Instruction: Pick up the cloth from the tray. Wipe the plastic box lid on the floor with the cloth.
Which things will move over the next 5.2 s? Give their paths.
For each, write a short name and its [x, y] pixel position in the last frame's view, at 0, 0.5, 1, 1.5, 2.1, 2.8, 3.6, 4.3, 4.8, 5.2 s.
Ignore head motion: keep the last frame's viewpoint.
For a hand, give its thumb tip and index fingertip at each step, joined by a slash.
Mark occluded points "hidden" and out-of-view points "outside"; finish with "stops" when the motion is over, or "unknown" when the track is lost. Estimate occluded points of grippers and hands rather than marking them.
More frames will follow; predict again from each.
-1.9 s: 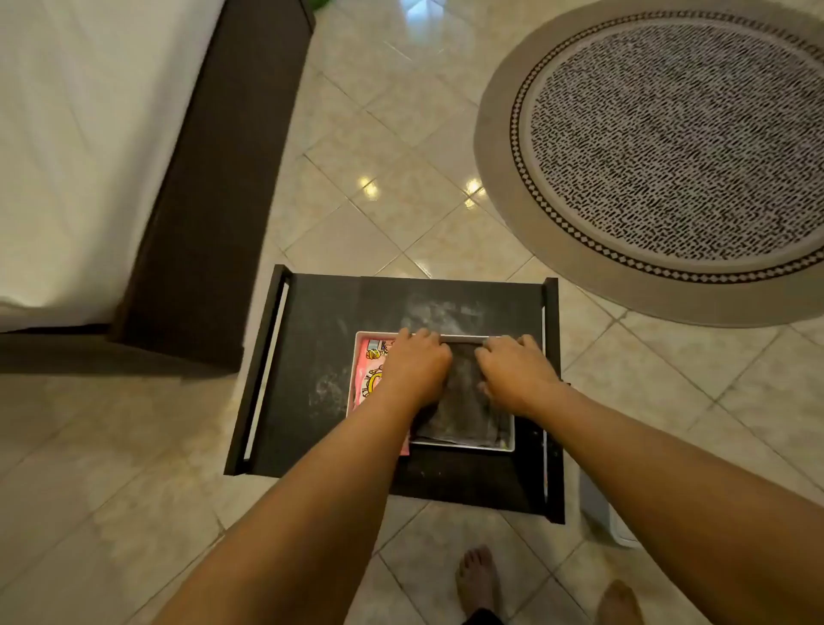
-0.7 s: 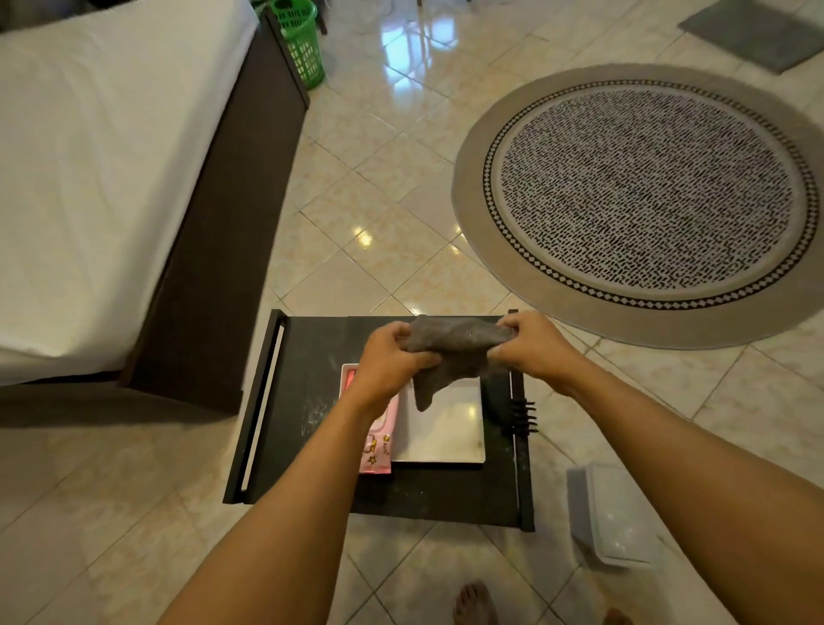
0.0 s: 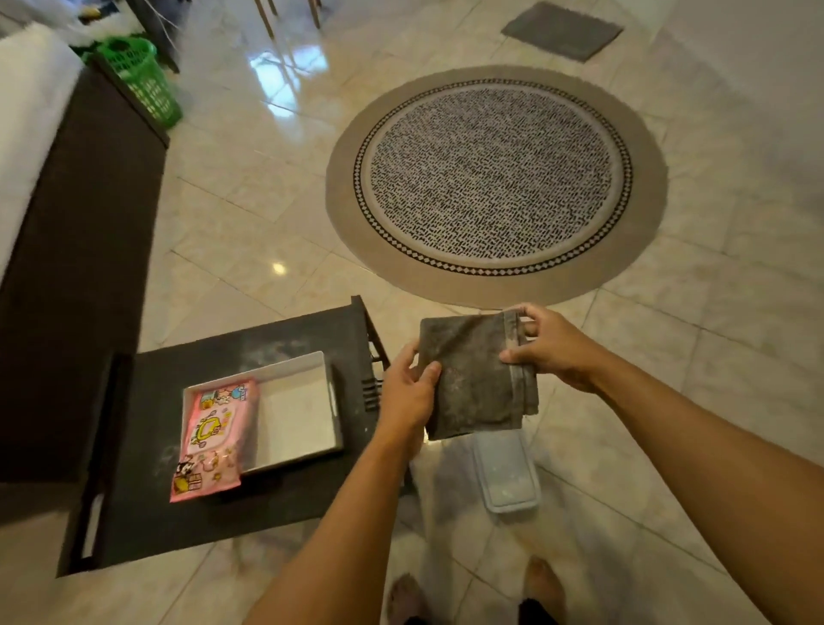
folded gray cloth: [475, 372] [496, 459] [501, 471] [502, 469] [497, 468] [489, 467] [495, 474] [492, 469] [490, 484] [493, 489]
plastic box with hinged lid: [503, 469] [503, 469] [503, 469] [503, 469] [502, 473] [498, 474] [496, 471] [491, 468] [490, 452] [490, 450]
left hand: [435, 362]/[434, 338] [466, 454]/[463, 435] [482, 464]/[465, 446] [535, 473]/[513, 429] [521, 458]/[513, 425] [515, 459]/[506, 428] [523, 465]/[512, 433] [521, 462]/[512, 430] [520, 474]/[504, 441] [523, 480]/[508, 446]
right hand: [501, 360]/[498, 324] [513, 444]/[510, 421] [540, 441]/[536, 427] [532, 446]/[522, 427] [524, 447]/[518, 420] [520, 447]/[514, 417] [524, 461]/[516, 423] stops

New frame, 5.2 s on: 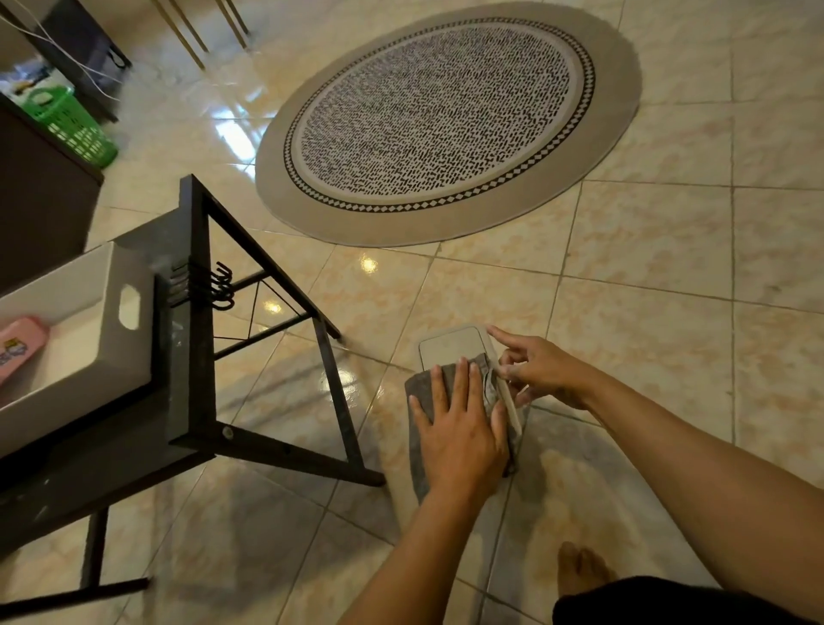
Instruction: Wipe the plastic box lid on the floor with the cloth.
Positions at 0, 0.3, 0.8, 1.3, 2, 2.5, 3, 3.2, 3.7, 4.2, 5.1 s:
folded gray cloth: [457, 429] [453, 437] [460, 438] [467, 441] [459, 426] [444, 437] [448, 404] [448, 411] [438, 367] [441, 370] [427, 382]
plastic box with hinged lid: [467, 394] [469, 392] [468, 390] [466, 387] [454, 371] [454, 369] [453, 365] [451, 361] [463, 384] [464, 380] [469, 356]
left hand: [498, 401]/[471, 361] [495, 413]/[468, 371] [504, 423]/[486, 379] [516, 432]/[496, 386] [506, 411]/[487, 366] [486, 425]/[469, 384] [488, 385]/[469, 346] [490, 396]/[467, 356] [465, 337]/[444, 308] [468, 339]/[445, 310] [466, 359]/[450, 323]
right hand: [498, 373]/[487, 325] [502, 380]/[488, 328] [501, 375]/[488, 325] [498, 375]/[484, 326] [489, 359]/[478, 315] [489, 359]/[479, 315] [485, 358]/[478, 314] [487, 357]/[479, 315] [487, 357]/[478, 316] [487, 358]/[485, 312] [486, 309]/[464, 296]

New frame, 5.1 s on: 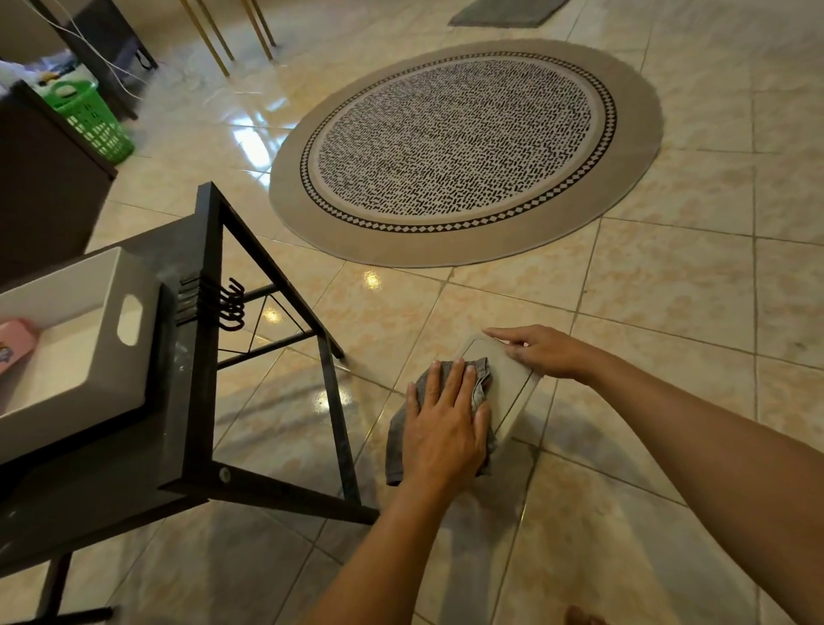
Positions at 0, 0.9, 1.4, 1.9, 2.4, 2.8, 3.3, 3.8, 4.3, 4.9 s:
folded gray cloth: [439, 421] [443, 448] [444, 452] [431, 452] [444, 446] [435, 448] [462, 444] [437, 454] [470, 460] [457, 470]
plastic box with hinged lid: [487, 397] [467, 442] [463, 444] [465, 441] [461, 442] [464, 441] [452, 443] [462, 439] [448, 442] [449, 439]
left hand: [483, 400]/[468, 359] [497, 424]/[472, 382] [499, 431]/[477, 388] [482, 429]/[461, 389] [495, 428]/[475, 384] [489, 429]/[470, 387] [511, 422]/[488, 381] [488, 425]/[459, 389] [523, 434]/[491, 393] [509, 454]/[484, 413]
right hand: [505, 346]/[482, 329] [511, 415]/[493, 376] [512, 425]/[495, 381] [508, 413]/[489, 377] [505, 416]/[485, 377] [509, 414]/[489, 379] stops

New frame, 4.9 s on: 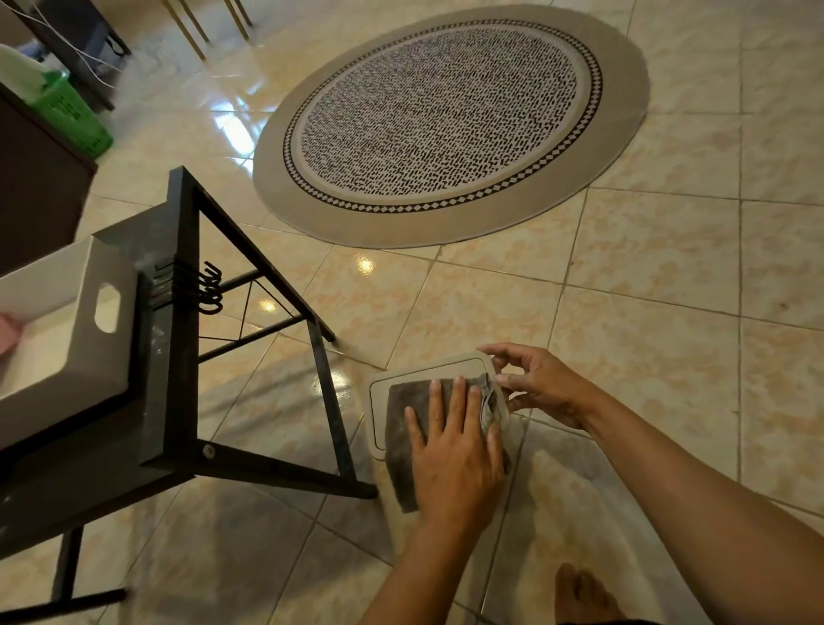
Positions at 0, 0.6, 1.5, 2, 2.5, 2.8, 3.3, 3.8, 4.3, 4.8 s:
folded gray cloth: [444, 439] [443, 413] [394, 411] [386, 422] [392, 427] [441, 435] [435, 438] [454, 399] [454, 397] [386, 432]
left hand: [493, 421]/[470, 384] [482, 389]/[461, 351] [429, 380]/[405, 350] [416, 392]/[389, 361] [424, 398]/[399, 363] [488, 419]/[467, 377] [481, 431]/[460, 389] [494, 375]/[473, 340] [492, 370]/[470, 335] [420, 420]/[397, 380]

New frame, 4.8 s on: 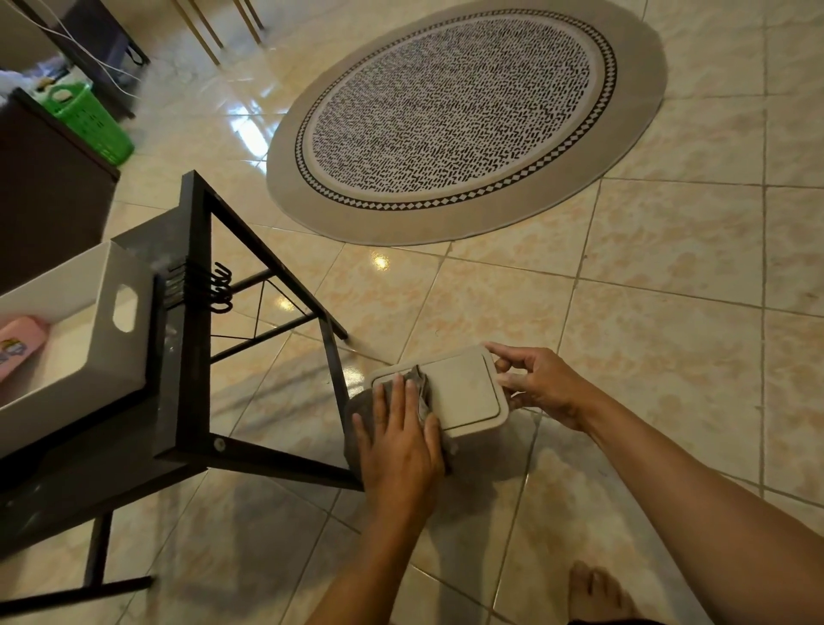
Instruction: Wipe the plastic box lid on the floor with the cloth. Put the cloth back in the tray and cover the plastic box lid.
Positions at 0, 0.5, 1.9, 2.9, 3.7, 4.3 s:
folded gray cloth: [394, 428] [409, 394] [446, 400] [436, 405] outside outside
plastic box with hinged lid: [439, 402] [445, 397] [464, 408] stops
left hand: [427, 415]/[404, 377] [438, 364]/[419, 333] [401, 384]/[369, 378] [386, 380]/[384, 377] outside outside
right hand: [496, 380]/[483, 346] [496, 378]/[484, 345] [500, 372]/[490, 340] [505, 374]/[491, 336] outside outside

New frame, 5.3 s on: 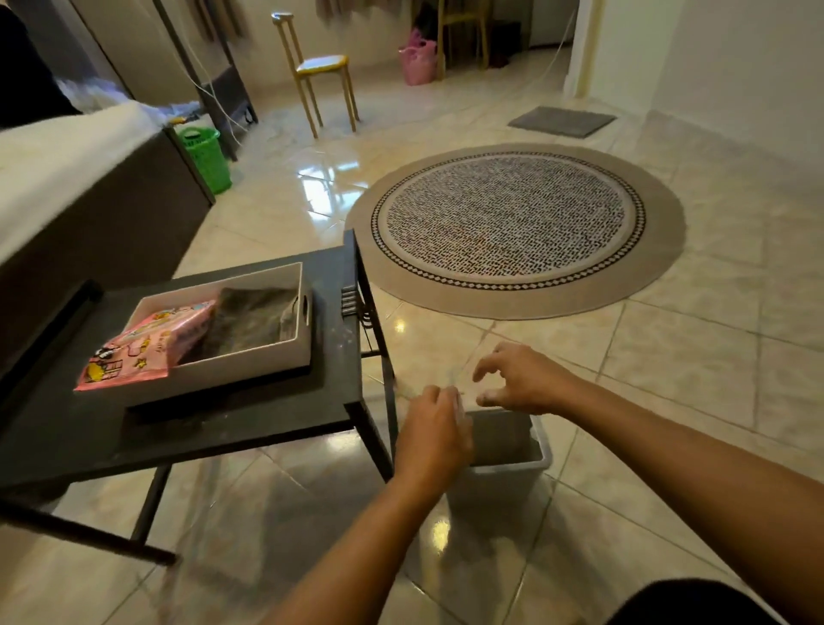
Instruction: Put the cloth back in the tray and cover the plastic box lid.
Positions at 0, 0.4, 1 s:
left hand: [473, 414]/[465, 384] [520, 467]/[526, 424] [528, 464]/[526, 426]
right hand: [471, 398]/[470, 380] [539, 430]/[529, 399] [538, 441]/[527, 411]

